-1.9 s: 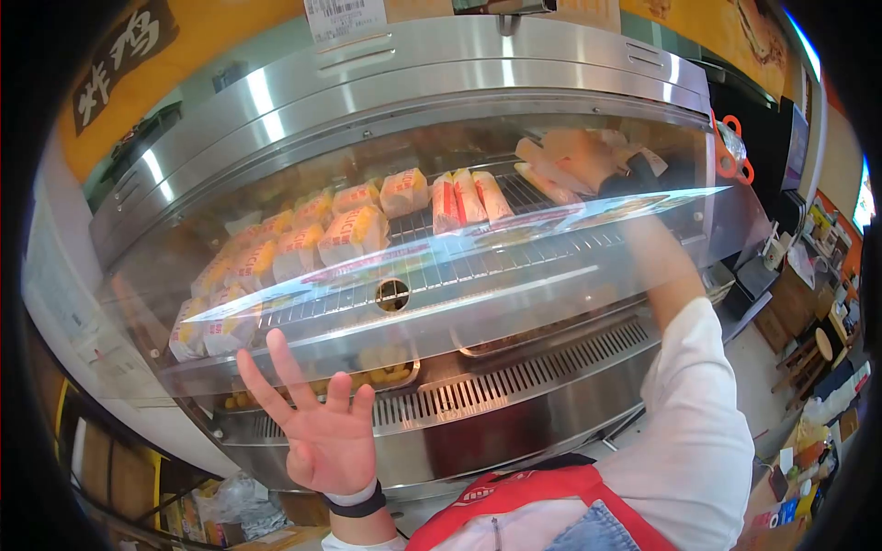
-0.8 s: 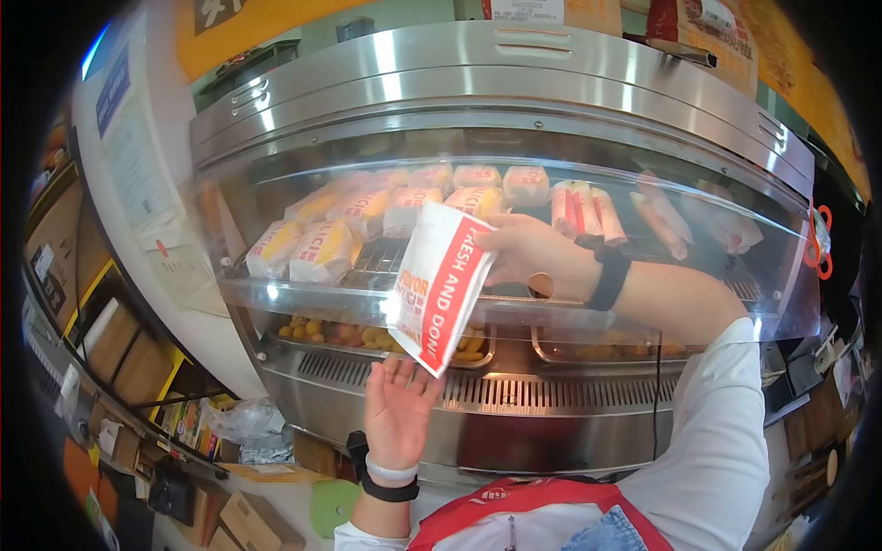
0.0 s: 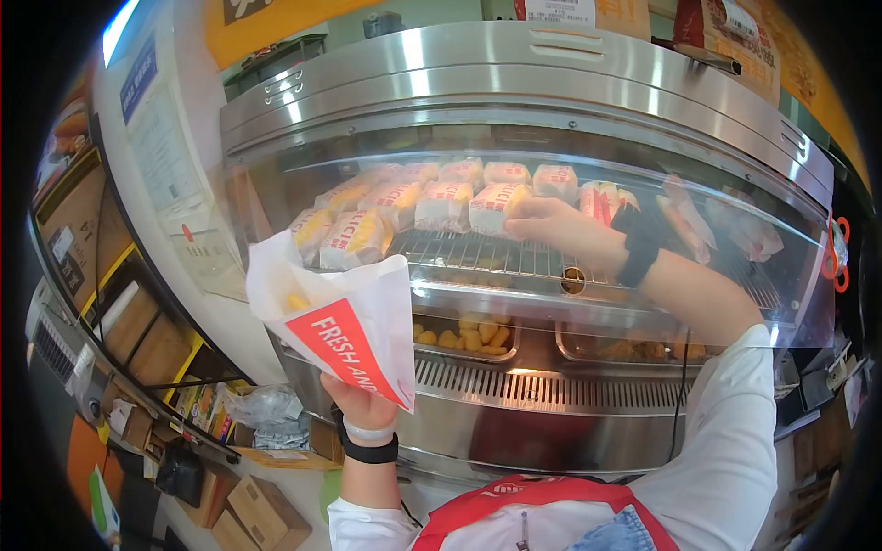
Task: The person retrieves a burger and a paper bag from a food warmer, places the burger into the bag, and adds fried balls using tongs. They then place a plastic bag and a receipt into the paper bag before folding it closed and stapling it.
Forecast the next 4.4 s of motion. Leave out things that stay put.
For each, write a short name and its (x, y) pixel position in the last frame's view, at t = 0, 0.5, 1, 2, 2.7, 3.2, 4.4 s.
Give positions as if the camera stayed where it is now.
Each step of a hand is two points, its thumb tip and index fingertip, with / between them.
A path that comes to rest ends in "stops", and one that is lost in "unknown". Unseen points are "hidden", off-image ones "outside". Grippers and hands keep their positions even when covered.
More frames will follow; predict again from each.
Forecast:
white and red paper bag of fries: (342, 320) (316, 336) (306, 334) (463, 317) (798, 479) hidden hidden
wrapped burger: (498, 209) (498, 222) (491, 252) (686, 423) (788, 520) hidden hidden
clear warmer flap door: (537, 269) (542, 258) (547, 258) (684, 261) hidden hidden hidden
left hand: (312, 375)/(341, 323) (308, 360)/(306, 296) (280, 358)/(317, 288) (489, 364)/(467, 293) (798, 466)/(802, 472) unknown
right hand: (510, 219)/(505, 230) (481, 208)/(491, 203) (489, 227)/(485, 242) (723, 407)/(711, 393) unknown

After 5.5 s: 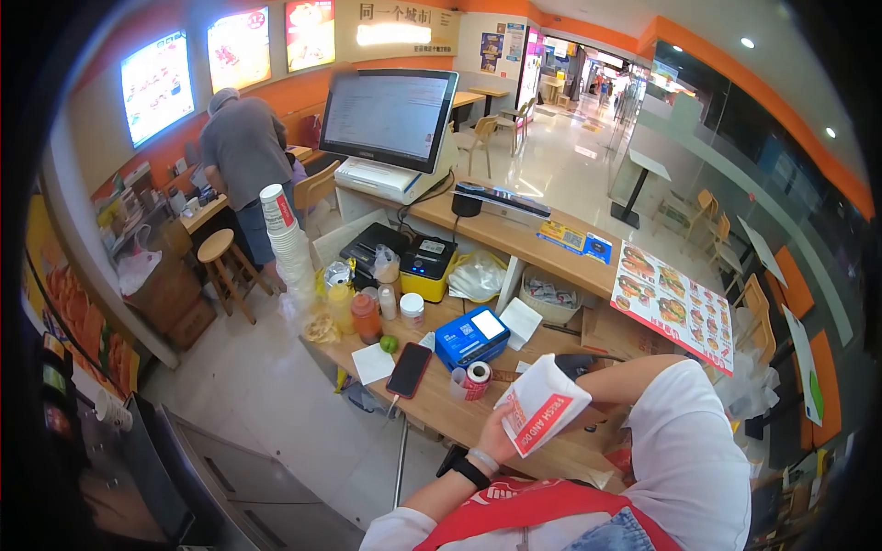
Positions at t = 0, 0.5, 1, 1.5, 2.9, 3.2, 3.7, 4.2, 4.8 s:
white and red paper bag of fries: (542, 404) (539, 413) (540, 389) (649, 350) (594, 398) (594, 398) (594, 398) hidden hidden
open brown paper takeaway bag: (586, 379) (586, 379) (586, 379) (574, 382) (557, 392) stops
small white paper snack bag: hidden hidden hidden hidden hidden hidden hidden (671, 435) (693, 417)
sealed brown takeaway bag with receipt: (671, 454) (671, 454) (671, 454) (671, 454) (671, 454) (671, 454) (673, 444) (653, 444) (653, 444)
sealed brown takeaway bag with receipt: (638, 431) (638, 431) (638, 431) (638, 431) (638, 431) (638, 431) (638, 431) (604, 424) (633, 414)
left hand: (511, 403)/(528, 391) (507, 410)/(526, 401) (517, 389)/(521, 376) (567, 416)/(572, 396) (546, 411)/(553, 407) (553, 421)/(563, 414) (588, 427)/(598, 424) (597, 429)/(607, 426) (623, 436)/(634, 431)
right hand: (519, 400)/(510, 386) (506, 404)/(499, 394) (573, 334)/(545, 354) (685, 344)/(677, 332) (626, 363)/(628, 367) (705, 412)/(702, 415) (685, 436)/(686, 443) (662, 453)/(659, 456) (687, 445)/(689, 445)

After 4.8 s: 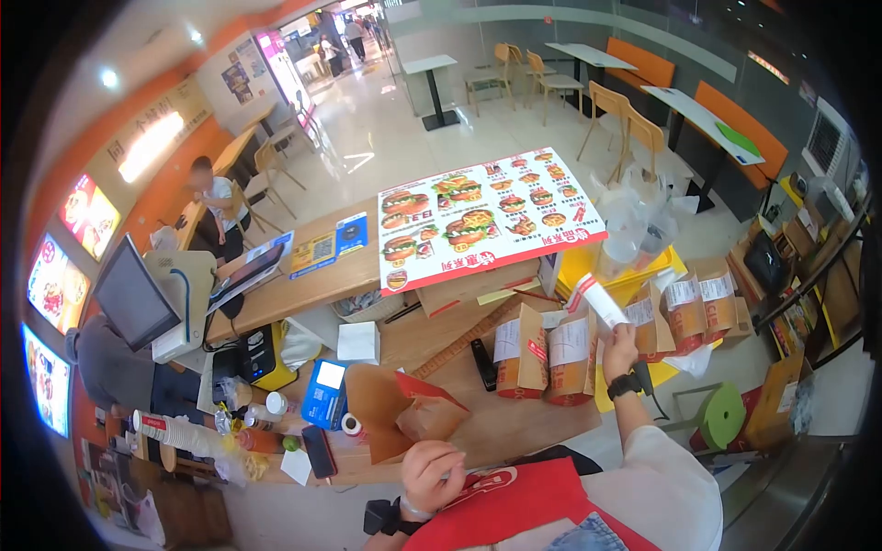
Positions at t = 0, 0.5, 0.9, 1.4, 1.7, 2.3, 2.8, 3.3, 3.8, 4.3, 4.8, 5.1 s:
small white paper snack bag: (598, 302) (489, 470) (504, 503) (670, 492) (727, 502) (783, 459) (792, 453) (794, 458) (789, 493) (791, 511) (809, 482) (812, 481)
left hand: (458, 459)/(460, 456) (503, 495)/(505, 488) (514, 518)/(518, 517) (663, 471)/(664, 447) (747, 480)/(742, 485) (798, 425)/(792, 442) (808, 422)/(800, 441) (811, 429)/(803, 445) (806, 466)/(799, 479) (809, 485)/(796, 506) (824, 456)/(812, 479) (823, 458)/(813, 480)
right hand: (613, 335)/(616, 333) (524, 491)/(521, 488) (561, 533)/(553, 523) (645, 499)/(639, 488) (709, 498)/(709, 486) unknown

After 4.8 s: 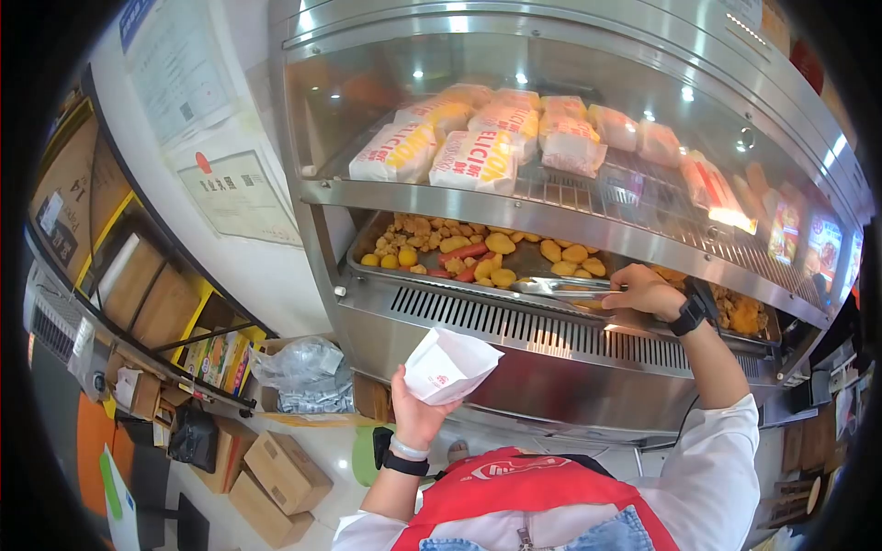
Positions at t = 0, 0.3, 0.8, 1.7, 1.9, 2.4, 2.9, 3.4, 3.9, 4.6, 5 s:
small white paper snack bag: (449, 366) (440, 353) (405, 350) (376, 341) (372, 342) (459, 349) (494, 358) (535, 381) (581, 409) (583, 439) (654, 467)
metal tongs: (565, 288) (534, 278) (444, 253) (398, 248) (408, 241) (643, 222) hidden hidden hidden hidden hidden
clear warmer flap door: (599, 152) (599, 152) (599, 152) (599, 152) (599, 152) (599, 152) (599, 152) (627, 168) (655, 229) (636, 316) (636, 316)
left hand: (399, 366)/(434, 352) (395, 356)/(431, 344) (368, 355)/(401, 342) (346, 347)/(374, 334) (342, 350)/(369, 335) (427, 348)/(461, 340) (457, 355)/(493, 347) (503, 381)/(534, 369) (548, 399)/(576, 398) (569, 410)/(587, 427) (663, 425)/(673, 453)
right hand: (607, 304)/(621, 298) (589, 303)/(601, 307) (481, 264)/(503, 263) (430, 259)/(453, 249) (458, 257)/(483, 256) (710, 312)/(720, 297) unknown

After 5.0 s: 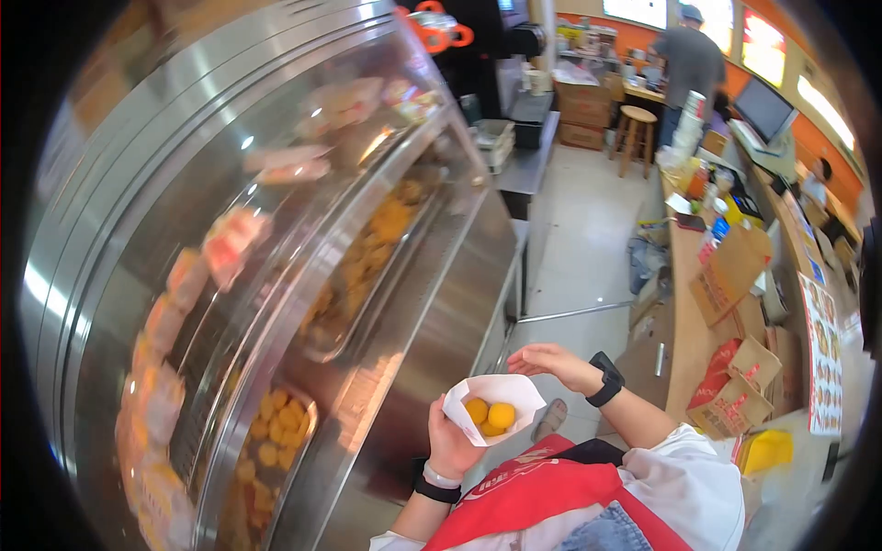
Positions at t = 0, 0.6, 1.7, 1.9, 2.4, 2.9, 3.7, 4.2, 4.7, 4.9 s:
open brown paper takeaway bag: (730, 273) (730, 273) (730, 273) (730, 273) (730, 273) (731, 282) (728, 276) (727, 276) (726, 277) (727, 300)
small white paper snack bag: (492, 409) (648, 272) (706, 239) (717, 251) (783, 260) (765, 240) (731, 253) (745, 221) (749, 225) (743, 246)
golden fried ball: (477, 410) (640, 253) hidden hidden hidden hidden hidden hidden hidden hidden
golden fried ball: (502, 415) (655, 274) hidden hidden hidden hidden hidden hidden hidden hidden
left hand: (444, 394)/(486, 380) (628, 229)/(654, 249) (706, 237)/(712, 259) (719, 244)/(722, 268) (735, 226)/(744, 229) (719, 218)/(728, 221) (716, 217)/(726, 220) (726, 207)/(730, 205) (725, 208)/(730, 206) (723, 229)/(733, 228)
right hand: (524, 353)/(510, 362) (697, 264)/(677, 263) (701, 236)/(716, 217) (720, 257)/(725, 245) (787, 270)/(791, 264) (763, 242)/(766, 241) (743, 265)/(745, 269) (775, 262)/(778, 264) (776, 262)/(776, 268) (762, 280)/(772, 283)

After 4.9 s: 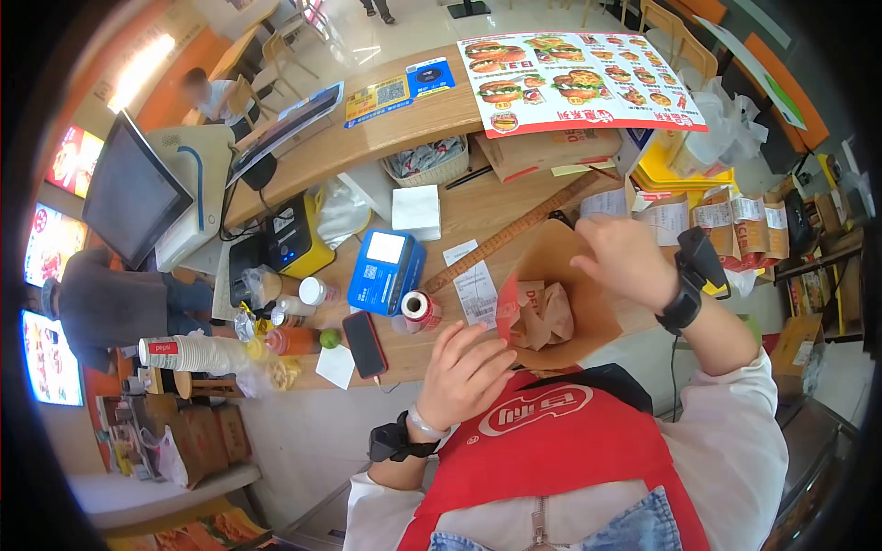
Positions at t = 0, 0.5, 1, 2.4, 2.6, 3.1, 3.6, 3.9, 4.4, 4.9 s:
open brown paper takeaway bag: (558, 299) (556, 298) (560, 292) (580, 275) (593, 279) (588, 300) (550, 303) (531, 304) (504, 300) (536, 301)
small white paper snack bag: (531, 320) (538, 316) (538, 310) hidden hidden (571, 297) (545, 294) (563, 299) (531, 308) (524, 307)
sealed brown takeaway bag with receipt: (605, 207) (605, 207) (605, 207) (605, 207) (605, 207) (605, 207) (605, 207) (605, 207) (605, 207) (604, 228)
left hand: (506, 373)/(509, 356) (503, 343)/(496, 333) (517, 329)/(506, 300) (533, 314)/(531, 313) (546, 311)/(544, 310) (523, 334)/(520, 328) (510, 339)/(509, 330) (516, 339)/(516, 330) (498, 314)/(501, 310) (541, 357)/(546, 359)
right hand: (585, 261)/(590, 237) (565, 250)/(547, 217) (592, 229)/(596, 221) (594, 297)/(597, 285) (661, 246)/(664, 242) (664, 260)/(671, 264) (611, 251)/(617, 254) (634, 240)/(633, 238) (692, 294)/(688, 294) (627, 266)/(634, 240)

